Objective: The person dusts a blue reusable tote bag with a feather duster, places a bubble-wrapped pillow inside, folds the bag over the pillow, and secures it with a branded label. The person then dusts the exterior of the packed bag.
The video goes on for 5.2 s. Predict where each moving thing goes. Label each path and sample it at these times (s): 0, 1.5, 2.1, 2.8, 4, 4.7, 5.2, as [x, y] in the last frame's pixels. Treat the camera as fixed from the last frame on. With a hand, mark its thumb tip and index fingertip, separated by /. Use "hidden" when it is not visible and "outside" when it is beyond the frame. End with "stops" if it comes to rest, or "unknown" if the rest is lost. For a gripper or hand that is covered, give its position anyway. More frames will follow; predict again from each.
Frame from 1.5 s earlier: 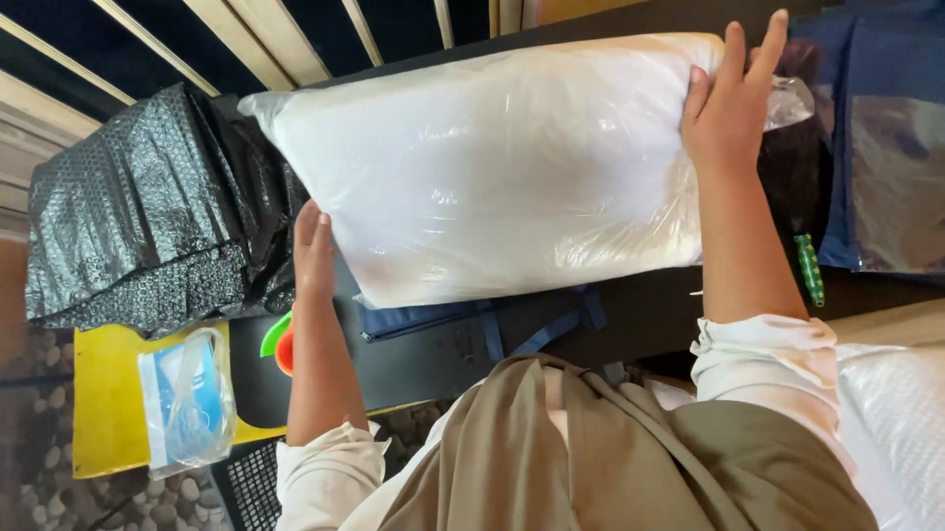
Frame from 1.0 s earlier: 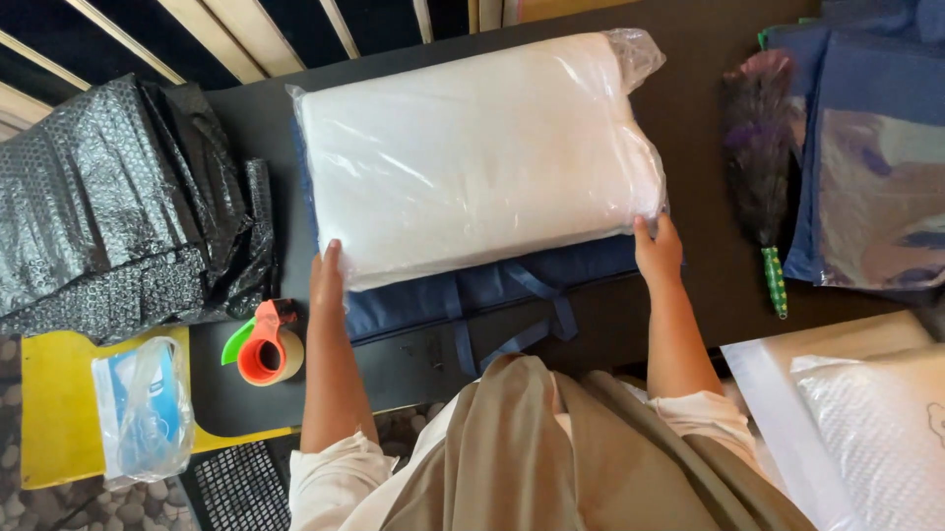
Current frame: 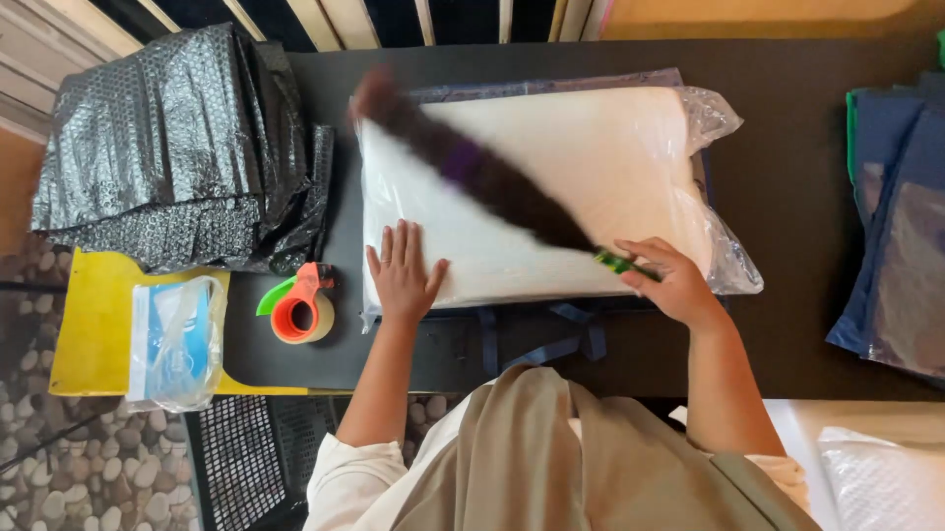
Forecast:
feather duster with green handle: [495, 180] [525, 134] [596, 136] [498, 234] [631, 196] [797, 154] [782, 169]
left hand: [445, 259]/[415, 225] [441, 261]/[417, 228] [440, 261]/[413, 228] [441, 261]/[414, 232] [440, 261]/[414, 229] [435, 262]/[410, 228] [359, 257]/[362, 257]
right hand: [622, 275]/[622, 240] [607, 228]/[609, 211] [679, 258]/[680, 244] [639, 285]/[637, 272] [716, 297]/[714, 287] [767, 275]/[771, 272] [710, 260]/[697, 248]

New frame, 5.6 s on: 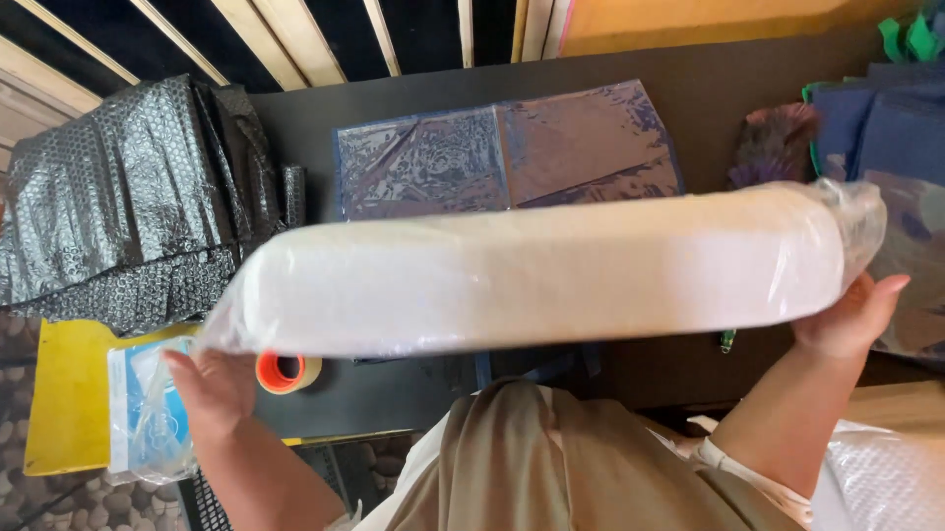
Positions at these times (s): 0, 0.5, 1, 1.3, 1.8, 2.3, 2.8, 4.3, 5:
white pillow in clear plastic wrap: [543, 273] [499, 174] [503, 216] [501, 215] [504, 215] [505, 212] [505, 216] [497, 217] [497, 216]
feather duster with green handle: [771, 159] [771, 159] [771, 159] [724, 188] [331, 342] [297, 310] [293, 304] [544, 254] [643, 246]
left hand: [167, 354]/[254, 290] [361, 253]/[348, 258] [361, 294]/[344, 297] [357, 297]/[352, 294] [361, 301]/[352, 296] [360, 299]/[356, 302] [363, 300]/[355, 296] [410, 277]/[373, 250] [411, 276]/[373, 251]
right hand: [899, 282]/[833, 210] [647, 221]/[666, 217] [705, 272]/[717, 268] [734, 300]/[748, 297] [566, 289]/[550, 282] [547, 287]/[541, 266] [541, 283]/[534, 264] [647, 288]/[644, 261] [730, 305]/[723, 291]

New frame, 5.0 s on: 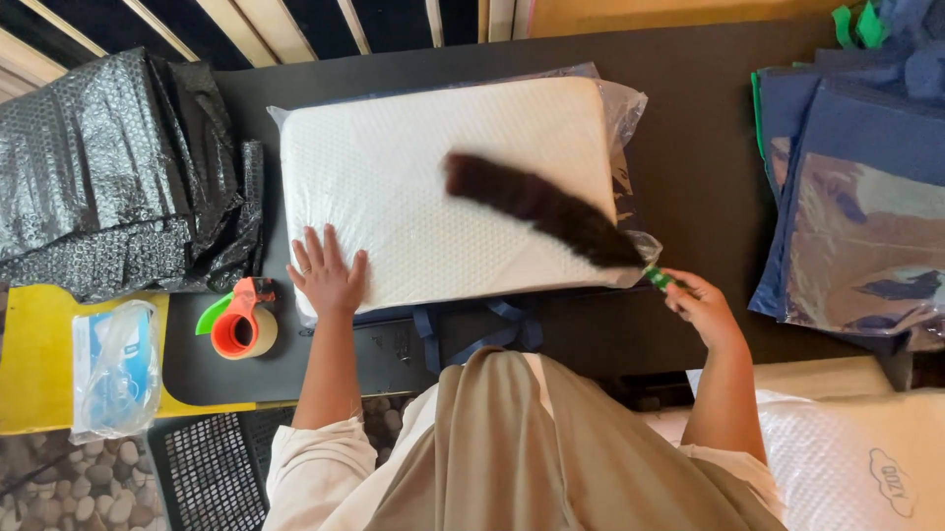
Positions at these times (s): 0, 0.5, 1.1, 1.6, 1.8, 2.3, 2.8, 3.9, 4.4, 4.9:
white pillow in clear plastic wrap: [450, 195] [450, 191] [448, 194] [452, 194] [454, 195] [501, 252] [487, 177] [596, 195] [673, 229] [796, 216]
feather duster with green handle: [554, 215] [533, 240] [601, 191] [850, 204] stops
blue tote bag with clear panel: [470, 307] [470, 307] [470, 307] [470, 307] [470, 307] [470, 307] [470, 307] [415, 227] [463, 267] [434, 228]
left hand: [364, 251]/[328, 226] [363, 250]/[328, 226] [363, 252]/[328, 229] [290, 267]/[271, 264] [313, 283]/[294, 280] [221, 320]/[231, 312] [352, 263]/[332, 268] [483, 366]/[489, 327] [545, 349]/[545, 289] [468, 295]/[444, 234]
right hand: [669, 284]/[665, 270] [657, 295]/[652, 279] [694, 290]/[694, 278] [698, 266]/[720, 251] [604, 261]/[612, 247] [806, 244]/[763, 202] [583, 276]/[609, 212] [440, 252]/[447, 248] [611, 345]/[614, 344] [914, 226]/[926, 221]

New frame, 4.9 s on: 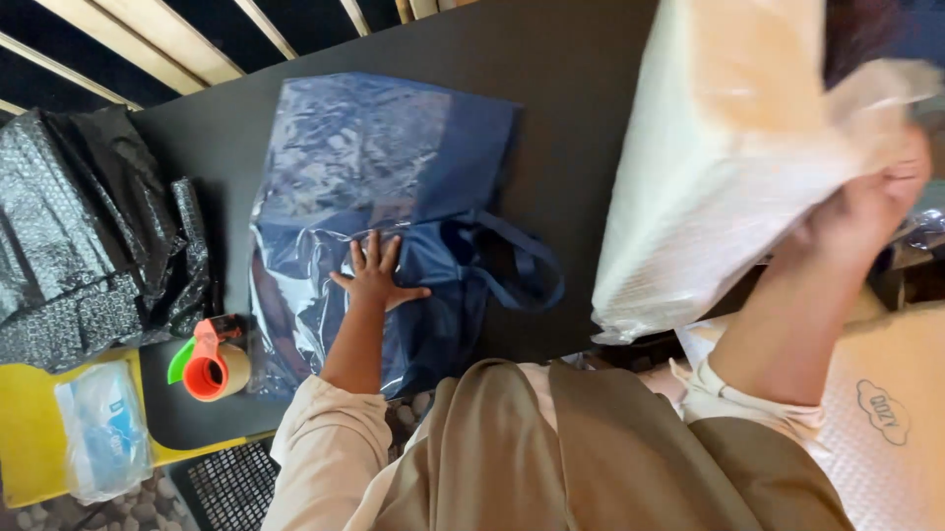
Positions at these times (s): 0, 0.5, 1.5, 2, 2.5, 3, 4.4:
white pillow in clear plastic wrap: [731, 162] [579, 170] [618, 204] [624, 242] [620, 241] [604, 194] [550, 167]
blue tote bag with clear panel: [381, 233] [339, 216] [349, 235] [351, 230] [350, 232] [380, 223] [344, 217]
left hand: [429, 294]/[395, 235] [397, 264]/[365, 213] [393, 223]/[395, 226] [293, 233]/[308, 230] [317, 213]/[322, 226] [424, 230]/[452, 247] [478, 346]/[483, 345]
right hand: [850, 156]/[867, 147] [597, 329]/[593, 324] [577, 237]/[585, 254] [563, 295]/[594, 313] [549, 312]/[575, 326] [510, 221]/[533, 235] [508, 307]/[481, 302]

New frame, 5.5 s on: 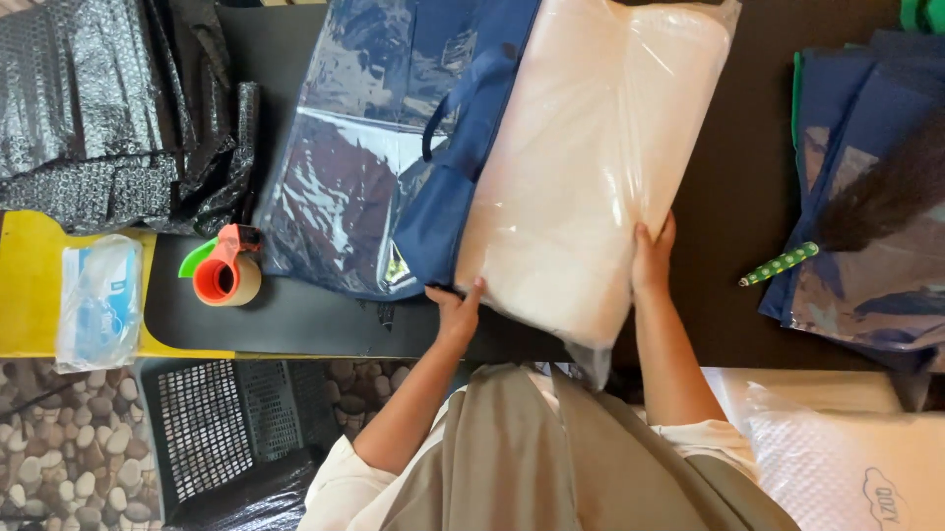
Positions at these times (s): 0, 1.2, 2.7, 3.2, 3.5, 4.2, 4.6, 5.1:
white pillow in clear plastic wrap: [576, 162] [503, 252] [523, 247] [531, 242] [526, 248] [527, 241] [533, 258] [539, 237]
blue tote bag with clear panel: [387, 148] [483, 88] [525, 96] [538, 122] [536, 127] [543, 132] [535, 173] [537, 163]
left hand: [482, 279]/[427, 288] [341, 199]/[334, 194] [350, 190]/[351, 184] [356, 216]/[362, 217] [364, 225]/[360, 220] [334, 221]/[341, 212] [327, 272]/[325, 253] [379, 297]/[362, 263]
right hand: [638, 221]/[670, 207] [706, 199]/[704, 185] [716, 197]/[717, 183] [701, 241]/[704, 239] [690, 238]/[699, 239] [705, 235]/[693, 245] [707, 297]/[697, 287] [716, 338]/[702, 286]

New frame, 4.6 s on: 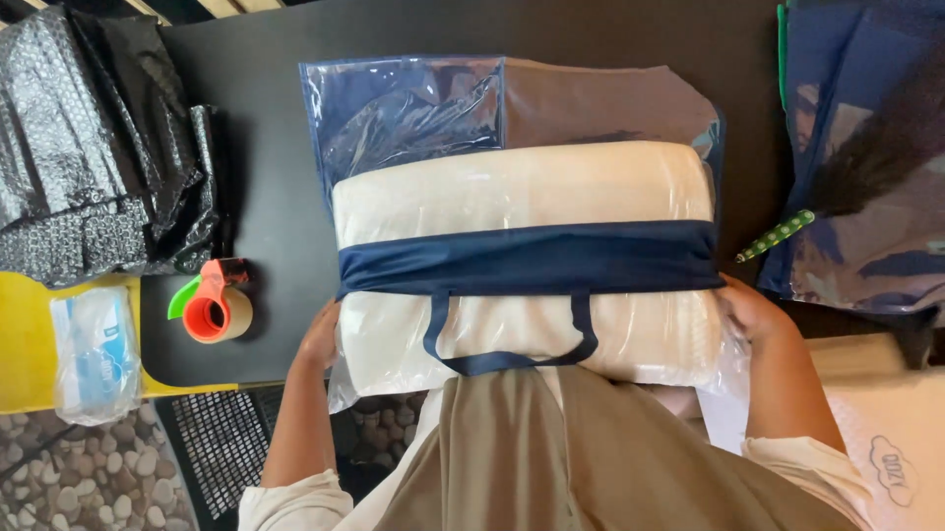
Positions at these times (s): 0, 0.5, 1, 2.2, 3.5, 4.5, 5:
white pillow in clear plastic wrap: [524, 265] [527, 249] [515, 217] [509, 159] [485, 154] [457, 188] [457, 188]
blue tote bag with clear panel: [517, 177] [517, 173] [506, 152] [510, 165] [486, 166] [460, 205] [460, 205]
left hand: [317, 306]/[313, 284] [372, 326]/[351, 292] [352, 325]/[315, 277] [364, 268]/[328, 250] [324, 289]/[320, 283] [372, 313]/[354, 294] [457, 373]/[457, 367]
right hand: [705, 284]/[694, 274] [716, 336]/[698, 279] [701, 332]/[702, 256] [696, 210]/[708, 189] [656, 250]/[670, 242] [518, 317]/[549, 326] [458, 356]/[503, 361]

